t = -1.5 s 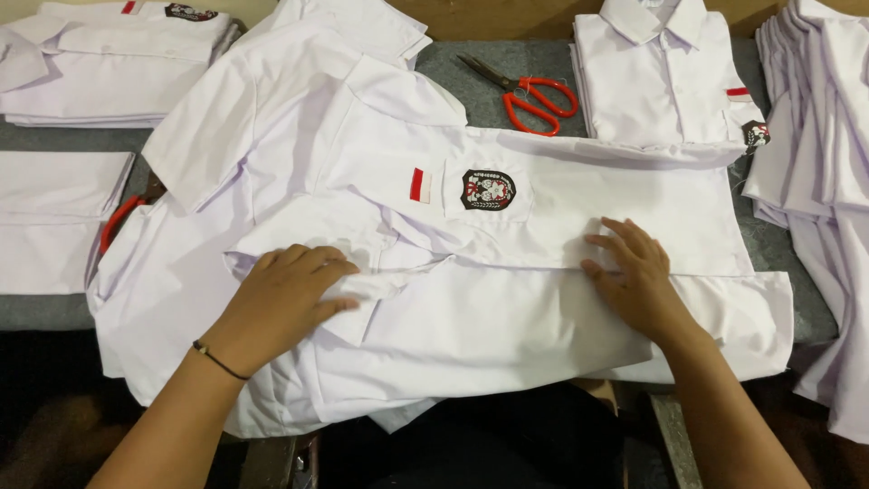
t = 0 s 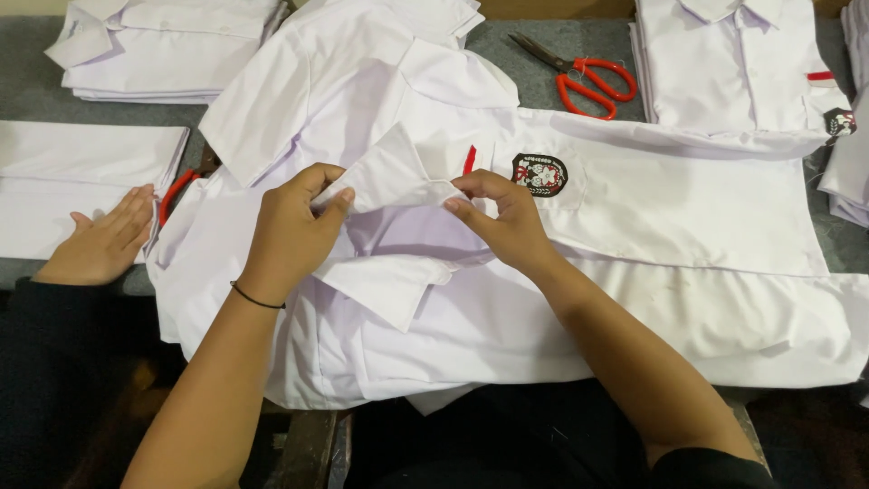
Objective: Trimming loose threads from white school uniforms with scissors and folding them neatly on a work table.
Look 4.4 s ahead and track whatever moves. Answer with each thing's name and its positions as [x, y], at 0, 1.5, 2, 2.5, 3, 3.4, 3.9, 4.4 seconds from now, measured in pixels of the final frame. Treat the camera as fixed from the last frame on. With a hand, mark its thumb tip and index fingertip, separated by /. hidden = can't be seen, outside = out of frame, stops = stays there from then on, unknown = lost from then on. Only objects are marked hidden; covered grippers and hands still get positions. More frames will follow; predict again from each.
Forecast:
white uniform shirt with badge: [543, 244] [551, 227] [539, 224] stops
red-handled scissors: [576, 73] [576, 73] [574, 68] [583, 67] [680, 111] [548, 271] [513, 276] [507, 267]
left hand: [346, 193]/[351, 186] [455, 214]/[456, 206] [456, 197]/[454, 210] [434, 186]/[439, 201] [449, 228]/[447, 218] [457, 216]/[434, 214] [461, 222]/[443, 219] [461, 223]/[443, 220]
right hand: [446, 204]/[448, 187] [469, 208]/[469, 194] [596, 99]/[602, 84] [583, 85]/[610, 77] [640, 179]/[640, 140] [525, 335]/[561, 292] [481, 343]/[536, 279] [480, 333]/[534, 277]

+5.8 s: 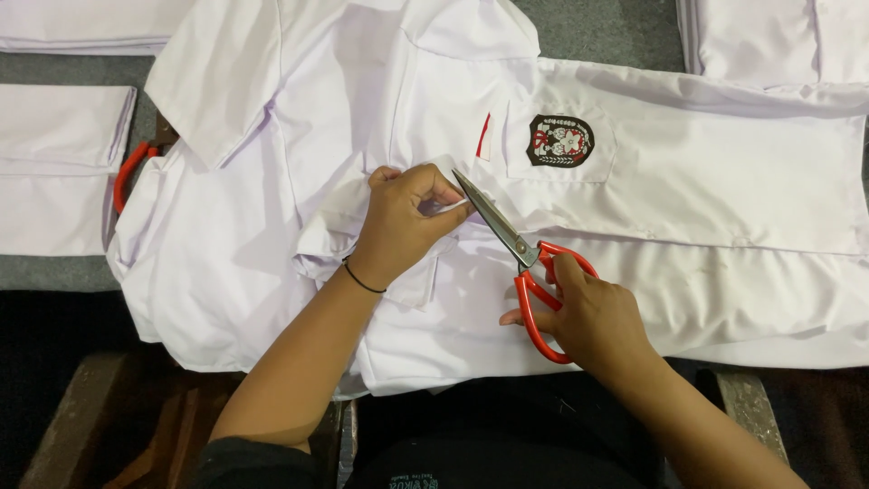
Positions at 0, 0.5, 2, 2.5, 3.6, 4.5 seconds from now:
white uniform shirt with badge: [557, 217] [555, 216] [568, 220] [577, 228] [581, 225] [567, 224]
red-handled scissors: [528, 261] [620, 146] [611, 18] stops
left hand: [469, 208]/[454, 205] [472, 202]/[447, 201] [381, 232]/[376, 187] [308, 188]/[304, 210] [434, 261]/[449, 215] [478, 273]/[484, 236]
right hand: [507, 321]/[553, 283] [585, 187]/[634, 175] [495, 248]/[494, 219] [484, 250]/[486, 217] [460, 245]/[460, 241] [474, 254]/[477, 251]

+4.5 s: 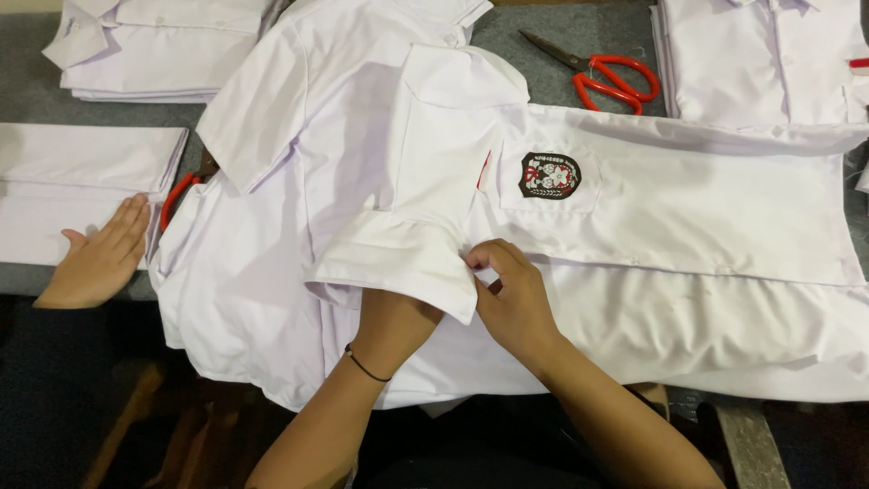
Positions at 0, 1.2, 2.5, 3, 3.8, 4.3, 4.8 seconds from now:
left hand: [465, 287]/[473, 257] [446, 277]/[454, 258] [436, 307]/[403, 307] [434, 278]/[451, 265] [439, 276]/[454, 273] [439, 268]/[460, 264] [440, 261]/[465, 262]
right hand: [466, 273]/[468, 270] [469, 265]/[469, 257] [483, 267]/[470, 267] [479, 266]/[474, 270] [478, 260]/[476, 271] [478, 260]/[473, 266] [474, 268]/[486, 260]

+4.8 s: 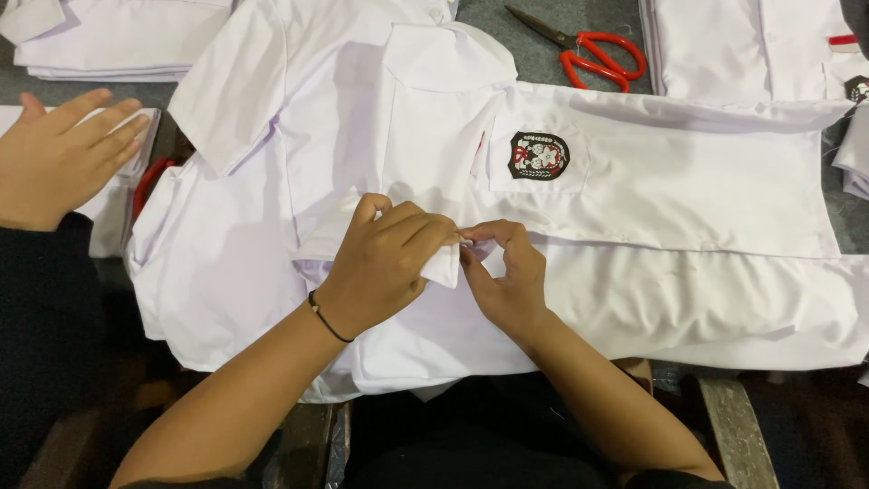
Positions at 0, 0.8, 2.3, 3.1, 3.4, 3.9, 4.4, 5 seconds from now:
left hand: [427, 239]/[452, 239] [419, 244]/[414, 256] [482, 270]/[472, 250] [454, 242]/[472, 227] [469, 225]/[477, 227] [478, 229]/[484, 236] [481, 232]/[487, 239] [497, 233]/[501, 216]
right hand: [461, 247]/[473, 237] [464, 249]/[474, 231] [484, 228]/[483, 226] [499, 215]/[494, 207] [500, 226]/[497, 219] [499, 237]/[493, 237] [503, 239]/[500, 234] [504, 236]/[502, 223]

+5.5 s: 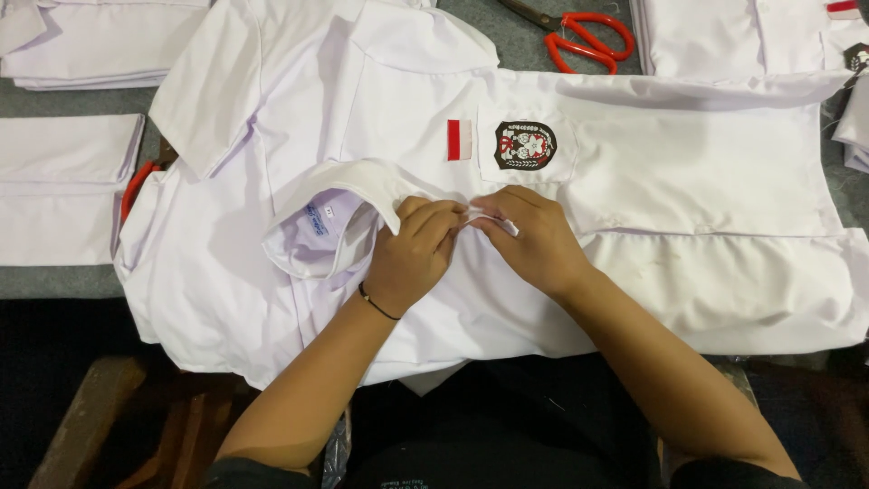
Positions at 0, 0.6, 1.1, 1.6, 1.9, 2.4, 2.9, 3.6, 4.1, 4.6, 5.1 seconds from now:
left hand: [461, 217]/[459, 228] [460, 219]/[459, 235] [455, 221]/[461, 231] [415, 225]/[432, 217] [369, 204]/[394, 196] [380, 226]/[394, 209] [517, 231]/[538, 219] [542, 208]/[533, 197] [534, 194]/[536, 202] [532, 193]/[537, 197] [538, 204]/[536, 193]
right hand: [479, 217]/[479, 209] [481, 214]/[482, 222] [476, 211]/[474, 216] [606, 239]/[607, 219] [662, 223]/[656, 219] [670, 219]/[673, 218] [574, 220]/[574, 210] [535, 249]/[539, 236] [546, 214]/[546, 206] [539, 211]/[542, 204] [547, 213]/[557, 207]

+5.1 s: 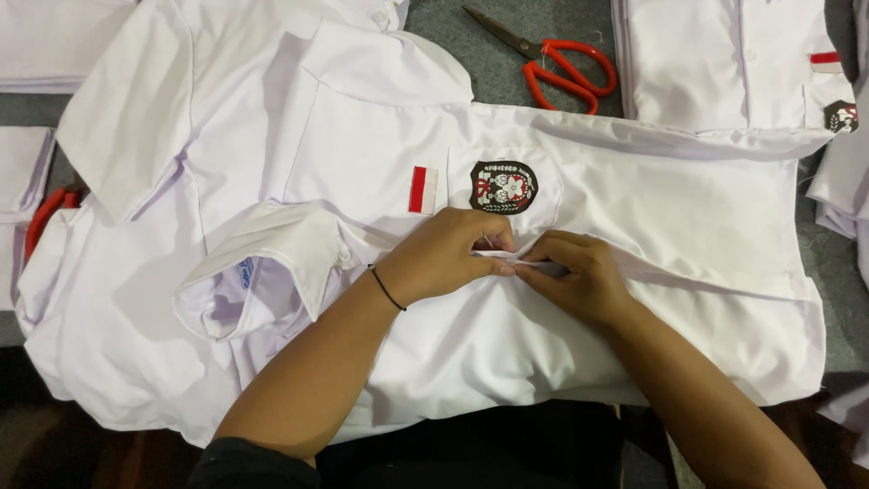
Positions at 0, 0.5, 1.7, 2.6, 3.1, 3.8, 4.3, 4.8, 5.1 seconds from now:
left hand: [509, 269]/[508, 254] [507, 256]/[508, 254] [506, 257]/[506, 260] [499, 271]/[498, 269] [547, 281]/[545, 261] [605, 275]/[599, 272] stops
right hand: [519, 269]/[529, 262] [519, 260]/[519, 250] [519, 255]/[520, 256] [568, 266]/[572, 236] [648, 277]/[659, 254] [598, 286]/[611, 277] stops

